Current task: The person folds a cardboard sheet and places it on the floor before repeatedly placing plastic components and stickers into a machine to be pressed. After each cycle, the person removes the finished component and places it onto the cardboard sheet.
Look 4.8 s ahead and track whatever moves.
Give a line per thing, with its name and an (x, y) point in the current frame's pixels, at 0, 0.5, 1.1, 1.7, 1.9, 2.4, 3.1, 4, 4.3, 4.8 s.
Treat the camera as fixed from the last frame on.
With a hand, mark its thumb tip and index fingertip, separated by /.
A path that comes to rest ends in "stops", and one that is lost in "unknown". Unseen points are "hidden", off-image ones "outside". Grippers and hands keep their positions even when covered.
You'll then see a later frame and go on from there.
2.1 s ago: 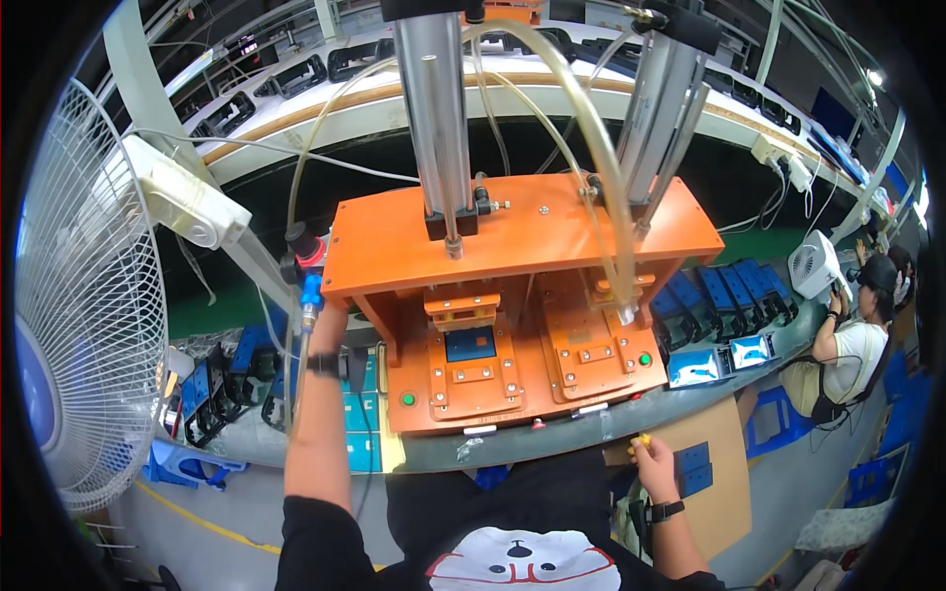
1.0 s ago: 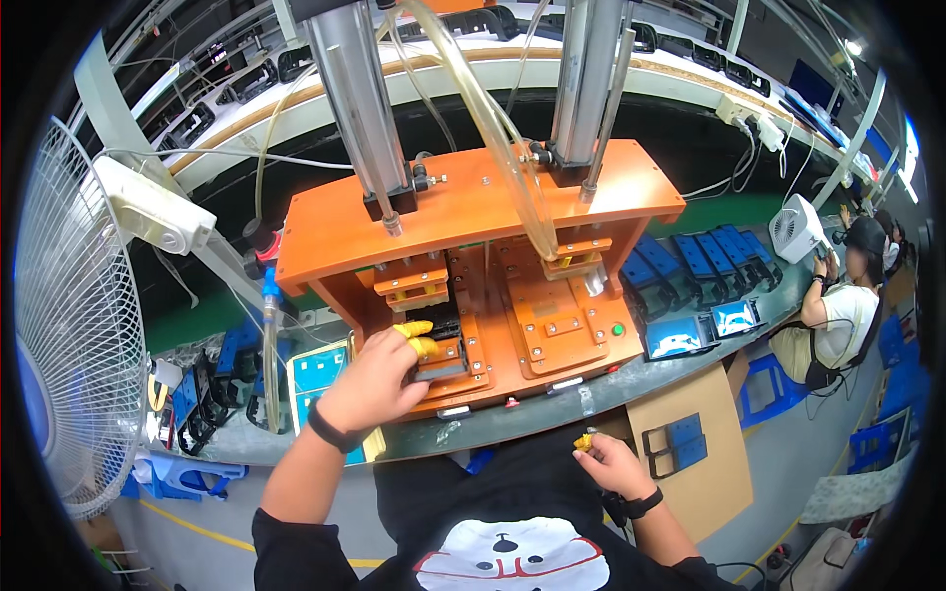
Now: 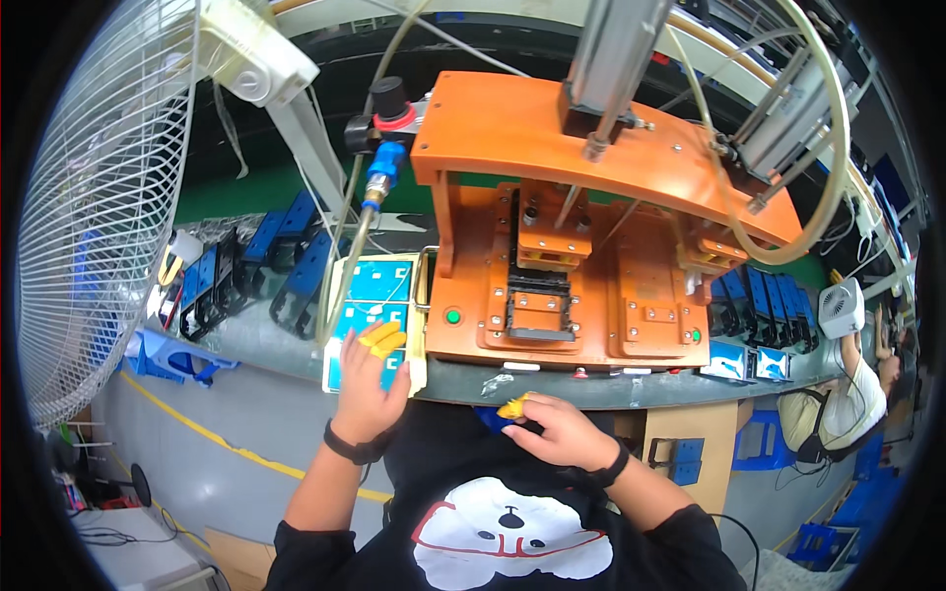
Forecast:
black plastic component: (540, 295) (540, 295) (540, 295) (645, 367) (733, 429) (697, 545) (655, 496) (667, 482) (670, 487) (683, 478)
blue sticker: (362, 371) (368, 373) (233, 356) (525, 322) (530, 263) (511, 236) (541, 261) stops
left hand: (420, 378)/(408, 345) (404, 397)/(392, 381) (227, 378)/(216, 356) (487, 262)/(493, 240) (488, 211)/(493, 196) (467, 193)/(471, 180) (459, 217)/(447, 205) (397, 285)/(393, 256) (385, 304)/(385, 283) (374, 227)/(379, 214)
right hand: (510, 432)/(517, 420) (429, 401)/(439, 390) (454, 436)/(449, 407) (707, 399)/(712, 394) (765, 484)/(762, 475) (675, 557)/(670, 558) (621, 502)/(618, 498) (643, 498)/(645, 499) (646, 505)/(648, 507) (682, 459)/(684, 456)

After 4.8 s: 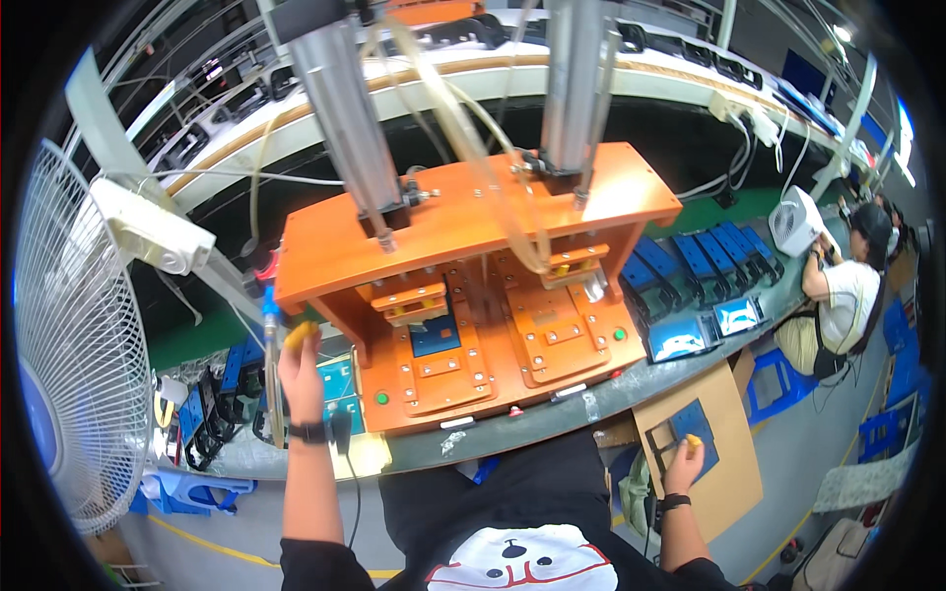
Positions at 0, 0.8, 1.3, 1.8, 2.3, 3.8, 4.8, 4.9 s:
black plastic component: hidden hidden hidden hidden (322, 429) (439, 361) stops
left hand: (305, 341)/(307, 328) (347, 288)/(343, 270) (340, 290)/(332, 273) (303, 281)/(295, 268) (303, 473)/(286, 452) (403, 453)/(371, 396) (361, 429)/(342, 414) (344, 421)/(331, 413)
right hand: (683, 443)/(685, 439) (546, 431)/(546, 443) (542, 427)/(543, 436) (533, 424)/(535, 433) (536, 422)/(531, 427) (533, 429)/(533, 431) (408, 490)/(392, 468) (404, 489)/(387, 470)

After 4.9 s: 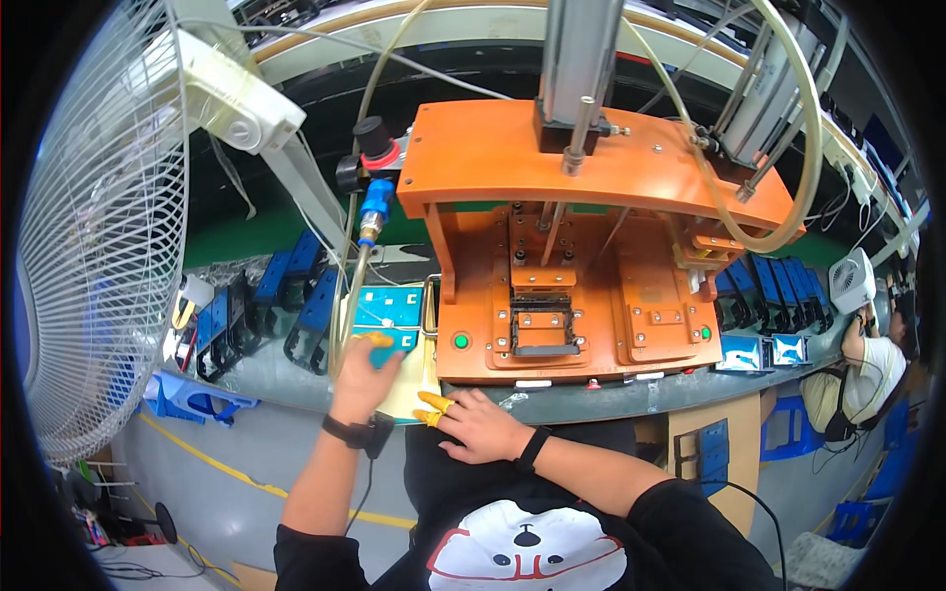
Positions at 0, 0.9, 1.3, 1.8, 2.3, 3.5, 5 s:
black plastic component: (542, 316) (540, 303) (682, 405) (774, 464) (720, 554) (713, 496) (708, 503)
blue sticker: (384, 346) (403, 468) (530, 365) (514, 273) (493, 247) (549, 282) (549, 282)
left hand: (398, 356)/(386, 344) (369, 454)/(369, 431) (484, 308)/(487, 280) (477, 237)/(479, 217) (466, 216)/(463, 197) (504, 284)/(502, 253) unknown
right hand: (446, 443)/(434, 420) (547, 369)/(550, 354) (736, 437)/(738, 420) (775, 513)/(772, 504) (701, 570)/(707, 562) (727, 468)/(720, 470) (583, 407)/(596, 406)

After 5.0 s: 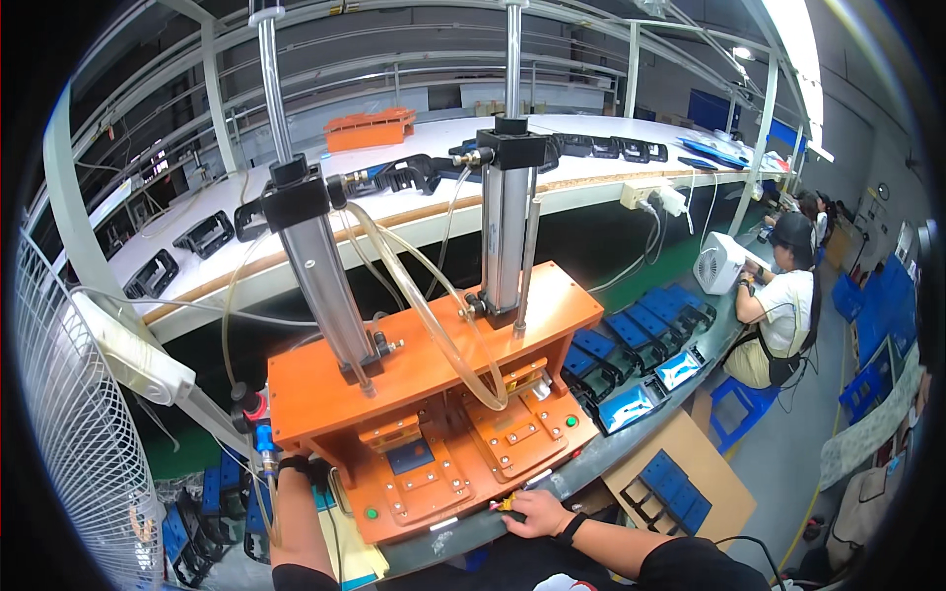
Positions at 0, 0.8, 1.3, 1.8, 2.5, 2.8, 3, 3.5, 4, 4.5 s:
black plastic component: hidden hidden hidden hidden (298, 489) (345, 557) (396, 565) (422, 466) stops

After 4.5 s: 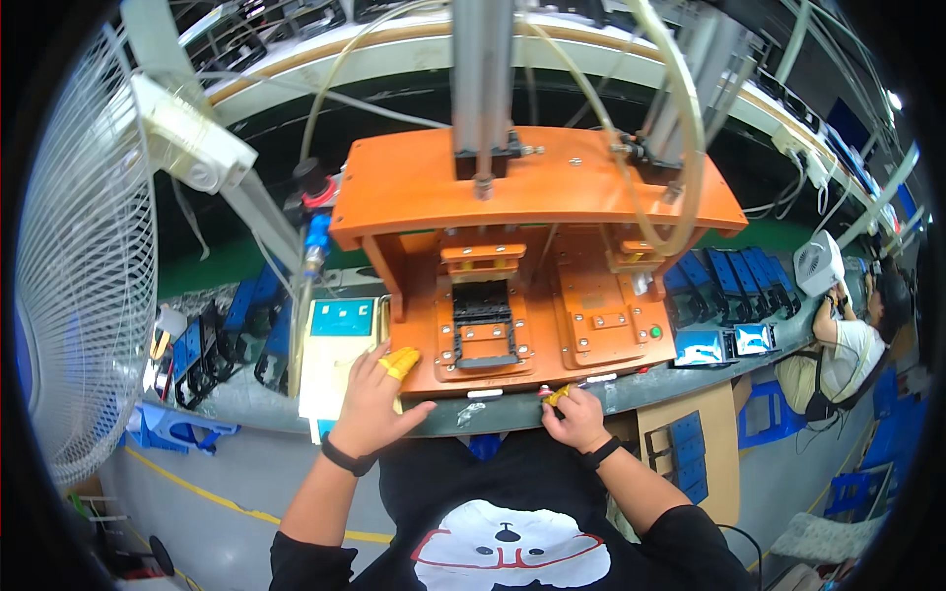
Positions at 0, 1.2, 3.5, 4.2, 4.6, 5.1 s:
black plastic component: (483, 324) (483, 324) (483, 324) (483, 324) (483, 309) (595, 362)
blue sticker: (343, 316) (351, 332) (503, 450) (507, 443) (479, 432) (470, 354)
yellow backing sheet: (336, 359) (346, 378) (627, 528) hidden hidden hidden
left hand: (420, 404)/(408, 357) (371, 442)/(366, 433) (459, 448)/(458, 434) (463, 441)/(464, 430) (449, 423)/(449, 416) (441, 307)/(442, 287)
right hand: (547, 407)/(558, 408) (419, 429)/(422, 429) (618, 544)/(618, 542) (646, 498)/(654, 499) (511, 389)/(518, 364) (668, 384)/(674, 366)

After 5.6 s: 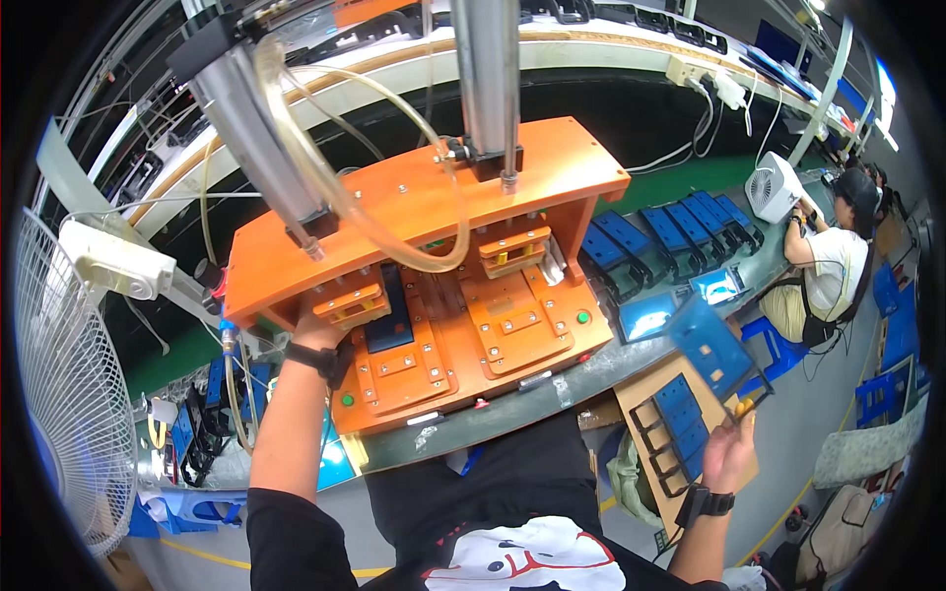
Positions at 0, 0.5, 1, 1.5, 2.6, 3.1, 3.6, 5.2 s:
black plastic component: (718, 355) (749, 460) (704, 506) (698, 490) hidden hidden hidden (692, 498)
black plastic component: (588, 277) (588, 277) (588, 277) (588, 277) (586, 267) (587, 242) (691, 249) (399, 356)
left hand: (362, 296)/(357, 272) (353, 292)/(342, 266) (359, 333)/(347, 298) (379, 376)/(369, 343) (366, 399)/(349, 366) (361, 400)/(350, 370) (370, 402)/(355, 375) (396, 401)/(390, 348)
right hand: (754, 415)/(749, 404) (746, 495)/(742, 490) (693, 533)/(689, 527) (668, 514)/(665, 511) (603, 307)/(609, 294) (611, 255)/(607, 250) (699, 287)/(699, 289) (527, 438)/(523, 430)

